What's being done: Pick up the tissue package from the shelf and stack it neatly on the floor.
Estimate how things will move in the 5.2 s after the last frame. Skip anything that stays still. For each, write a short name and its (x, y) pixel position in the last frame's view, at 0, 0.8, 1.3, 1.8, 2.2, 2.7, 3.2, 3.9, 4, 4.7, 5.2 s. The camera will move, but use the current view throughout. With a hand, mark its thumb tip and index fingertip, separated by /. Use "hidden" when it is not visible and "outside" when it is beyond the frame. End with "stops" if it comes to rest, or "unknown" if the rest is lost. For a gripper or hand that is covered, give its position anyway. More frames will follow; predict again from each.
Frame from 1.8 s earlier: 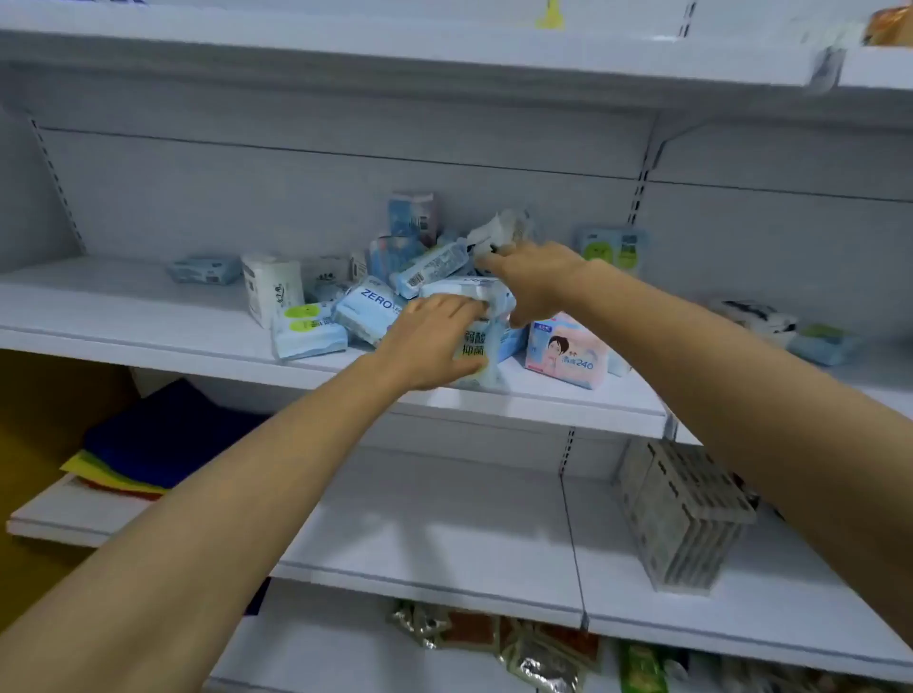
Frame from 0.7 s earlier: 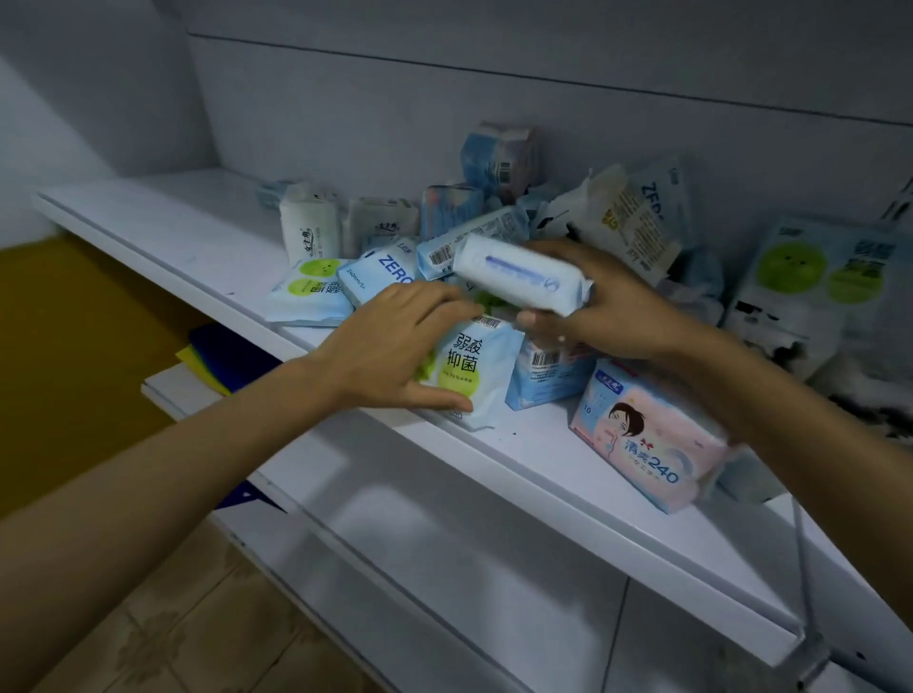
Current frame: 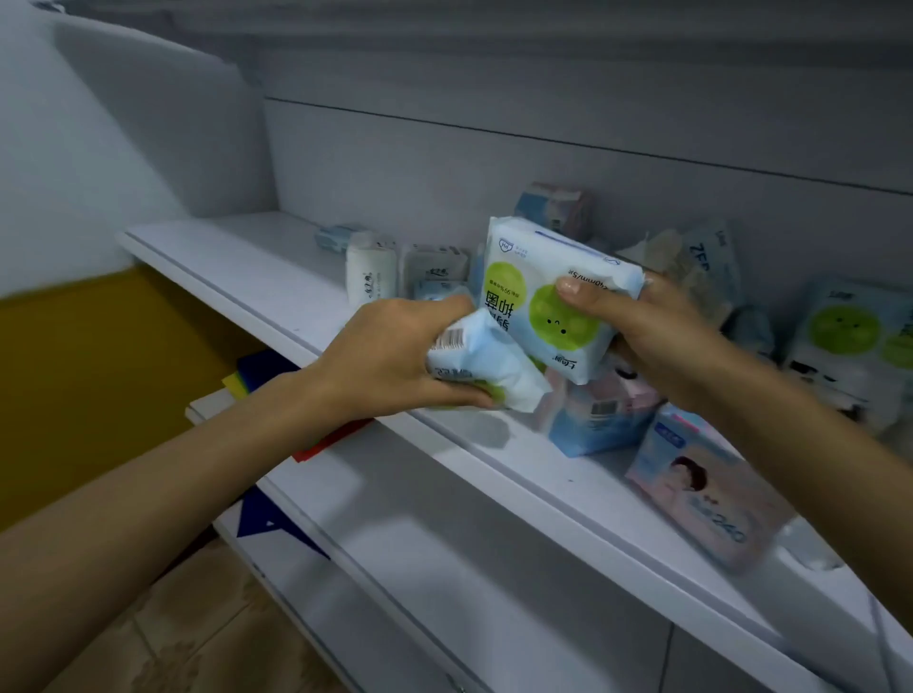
light blue tissue pack with green circles: (485, 360) outside outside outside (96, 451) (162, 569) (223, 610) (240, 599) stops
light blue tissue pack with green circles: (556, 297) outside outside (8, 413) (123, 433) (181, 552) (231, 597) (252, 580) stops
left hand: (501, 397)/(482, 339) outside outside outside (53, 414)/(60, 421) (168, 546)/(164, 555) (222, 582)/(216, 602) (202, 608)/(197, 609) (188, 606)/(184, 603) (88, 530)/(115, 489) (96, 585)/(151, 528)
right hand: (567, 293)/(550, 268) outside outside outside (79, 454)/(106, 439) (169, 545)/(174, 548) (232, 597)/(233, 599) (238, 586)/(251, 598) (217, 579)/(242, 584) (83, 544)/(131, 503) (37, 671)/(118, 602)

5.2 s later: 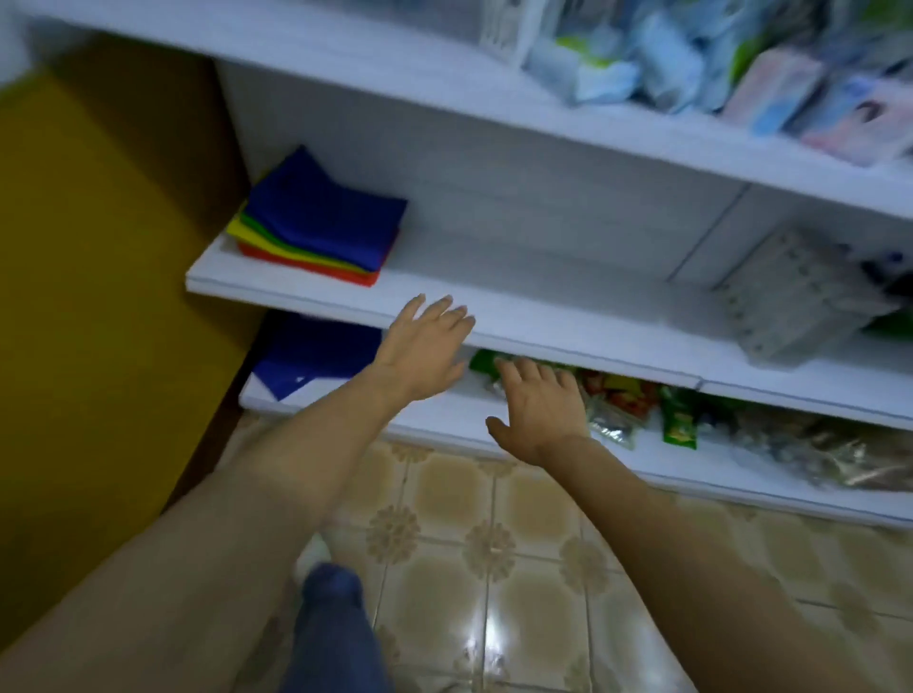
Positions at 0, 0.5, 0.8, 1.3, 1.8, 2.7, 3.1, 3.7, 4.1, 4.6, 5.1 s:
light blue tissue pack with green circles: (582, 69) (582, 69) (582, 69) (586, 62) (589, 71) (636, 26) (460, 167) (206, 293) (226, 284) (250, 376) (278, 463)
light blue tissue pack with green circles: (665, 57) (665, 57) (665, 57) (635, 61) (637, 66) (634, 77) (489, 128) (279, 251) (247, 259) (257, 356) (285, 444)
left hand: (471, 353)/(475, 303) (638, 194)/(656, 135) (659, 115)/(672, 60) (607, 96)/(587, 66) (607, 102)/(583, 49) (661, 48)/(641, 16) (480, 150)/(433, 131) (197, 239)/(199, 256) (211, 255)/(207, 259) (257, 357)/(253, 379) (272, 449)/(276, 458)
right hand: (486, 409)/(499, 353) (695, 245)/(706, 191) (706, 149)/(720, 109) (621, 91)/(647, 42) (633, 105)/(649, 48) (643, 64)/(634, 45) (473, 133)/(452, 128) (261, 214)/(237, 241) (223, 268)/(211, 258) (246, 377)/(247, 353) (290, 447)/(288, 443)

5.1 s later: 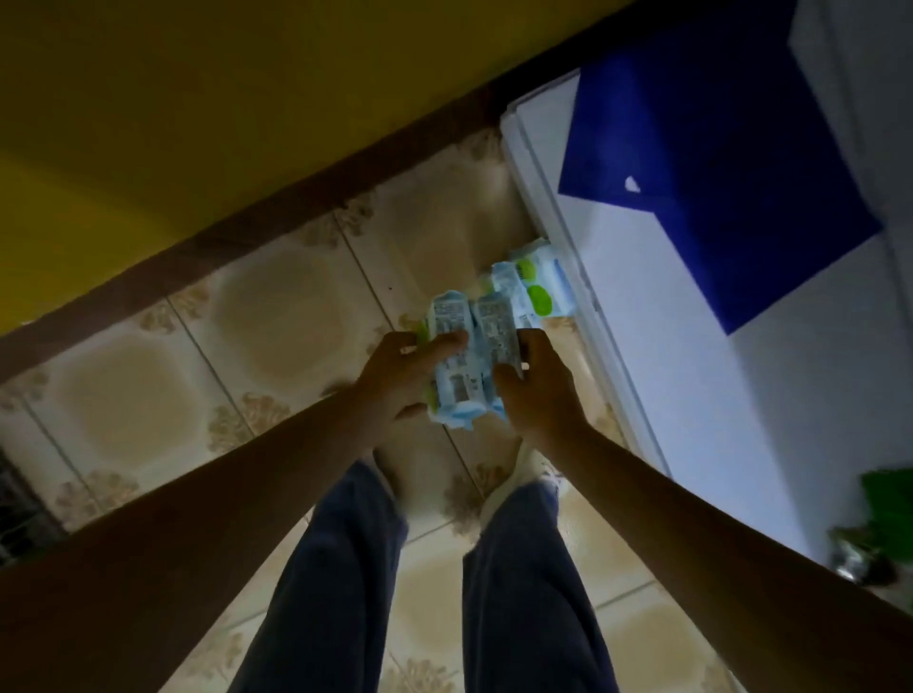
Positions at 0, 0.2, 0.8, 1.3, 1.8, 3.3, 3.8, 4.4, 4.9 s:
light blue tissue pack with green circles: (454, 360) (467, 319) stops
light blue tissue pack with green circles: (496, 343) (502, 300) (493, 305) stops
left hand: (468, 330)/(459, 346) (482, 309)/(459, 314) (474, 357)/(448, 312) unknown
right hand: (499, 356)/(504, 332) (503, 327)/(507, 306) (539, 359)/(556, 321) unknown

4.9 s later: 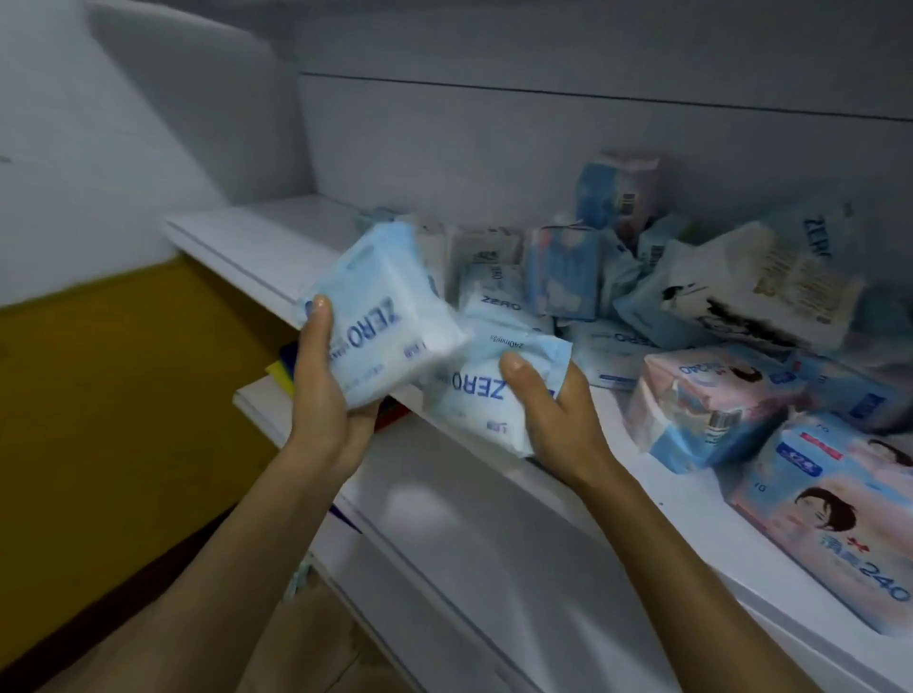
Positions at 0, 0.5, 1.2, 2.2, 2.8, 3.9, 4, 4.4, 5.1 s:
light blue ZERO tissue pack: (382, 314) (304, 445) (16, 506) (263, 603) (280, 576) (280, 576) (280, 576) (280, 576) hidden
light blue ZERO tissue pack: (495, 386) (363, 420) hidden (274, 582) (290, 565) (290, 565) (290, 565) (290, 565) hidden
left hand: (340, 298)/(379, 293) (273, 414)/(264, 398) outside (236, 607)/(230, 612) (267, 607)/(256, 605) (258, 598)/(255, 587) (253, 598)/(251, 583) (201, 549)/(193, 512) (161, 357)/(156, 300)
right hand: (503, 351)/(496, 347) (299, 434)/(334, 378) outside (262, 617)/(289, 595) (292, 624)/(295, 612) (300, 619)/(310, 617) (291, 614)/(301, 607) (237, 523)/(240, 499) (207, 392)/(209, 345)

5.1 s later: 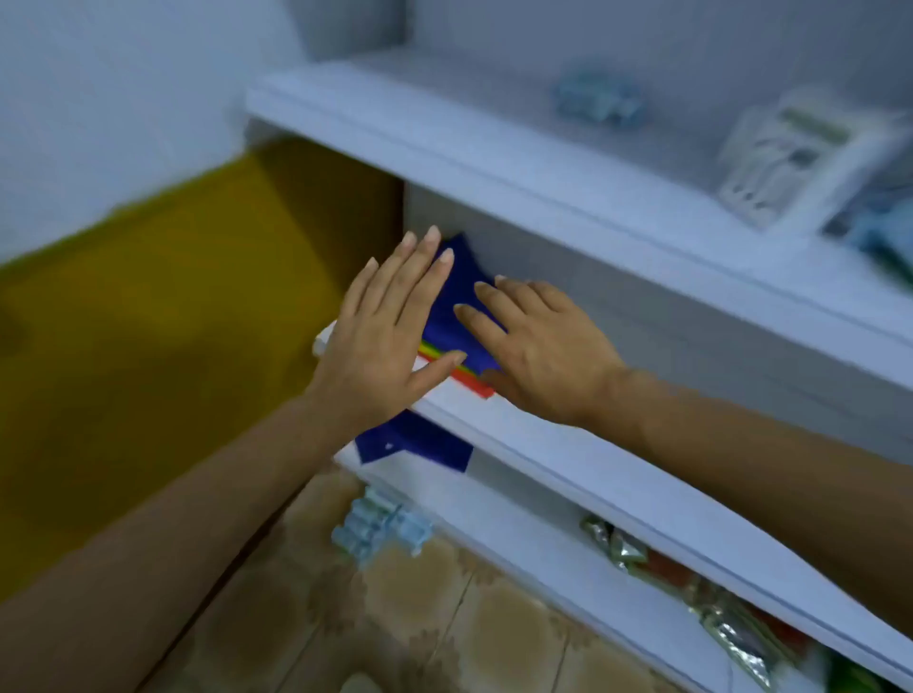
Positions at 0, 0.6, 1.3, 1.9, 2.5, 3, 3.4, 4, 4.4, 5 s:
light blue ZERO tissue pack with green circles: hidden outside outside outside outside outside outside outside outside (692, 540)
light blue tissue pack with green circles: hidden outside outside outside outside outside outside outside outside (749, 446)

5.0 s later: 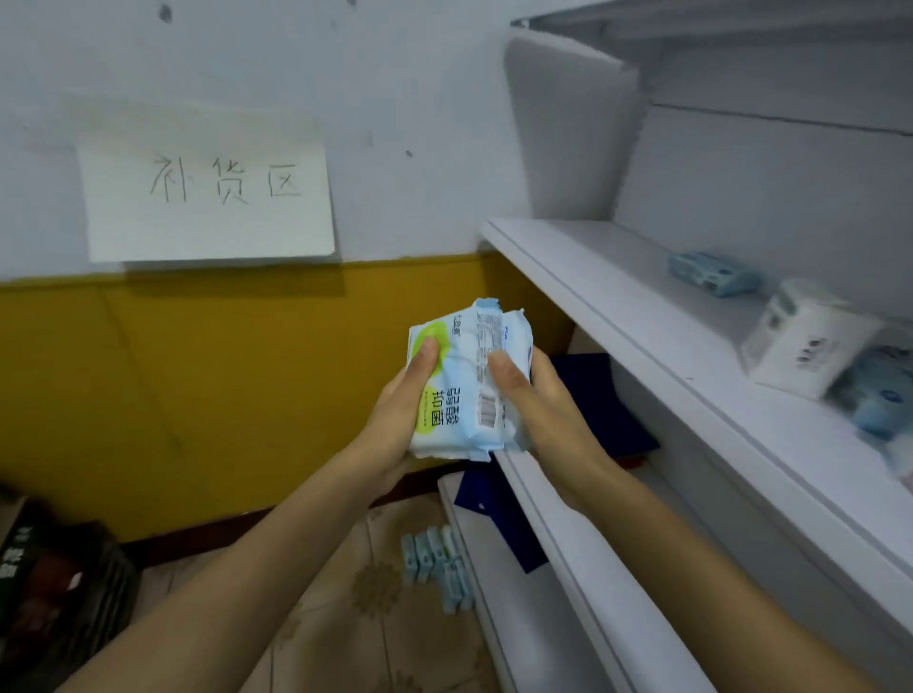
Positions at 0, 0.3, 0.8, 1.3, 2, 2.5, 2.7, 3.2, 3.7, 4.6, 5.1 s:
light blue ZERO tissue pack with green circles: (456, 383) (411, 381) (426, 418) (408, 507) (423, 600) (424, 597) (424, 597) (424, 597) (424, 597) hidden hidden
light blue tissue pack with green circles: (511, 372) (452, 362) (449, 406) (426, 500) (438, 591) (442, 592) (442, 592) (442, 592) (442, 592) hidden hidden
left hand: (434, 342)/(461, 352) (400, 341)/(414, 363) (435, 402)/(415, 403) (410, 491)/(407, 496) (411, 602)/(408, 601) (407, 590)/(406, 582) (400, 564)/(396, 549) (400, 433)/(405, 400) (475, 348)/(470, 283) (694, 396)/(726, 279) (702, 305)/(723, 259)
right hand: (472, 366)/(473, 346) (399, 377)/(416, 355) (415, 418)/(449, 384) (422, 497)/(423, 484) (444, 596)/(448, 591) (438, 588)/(434, 600) (427, 577)/(439, 581) (412, 444)/(427, 413) (475, 362)/(494, 308) (750, 498)/(869, 432) (832, 346)/(845, 345)

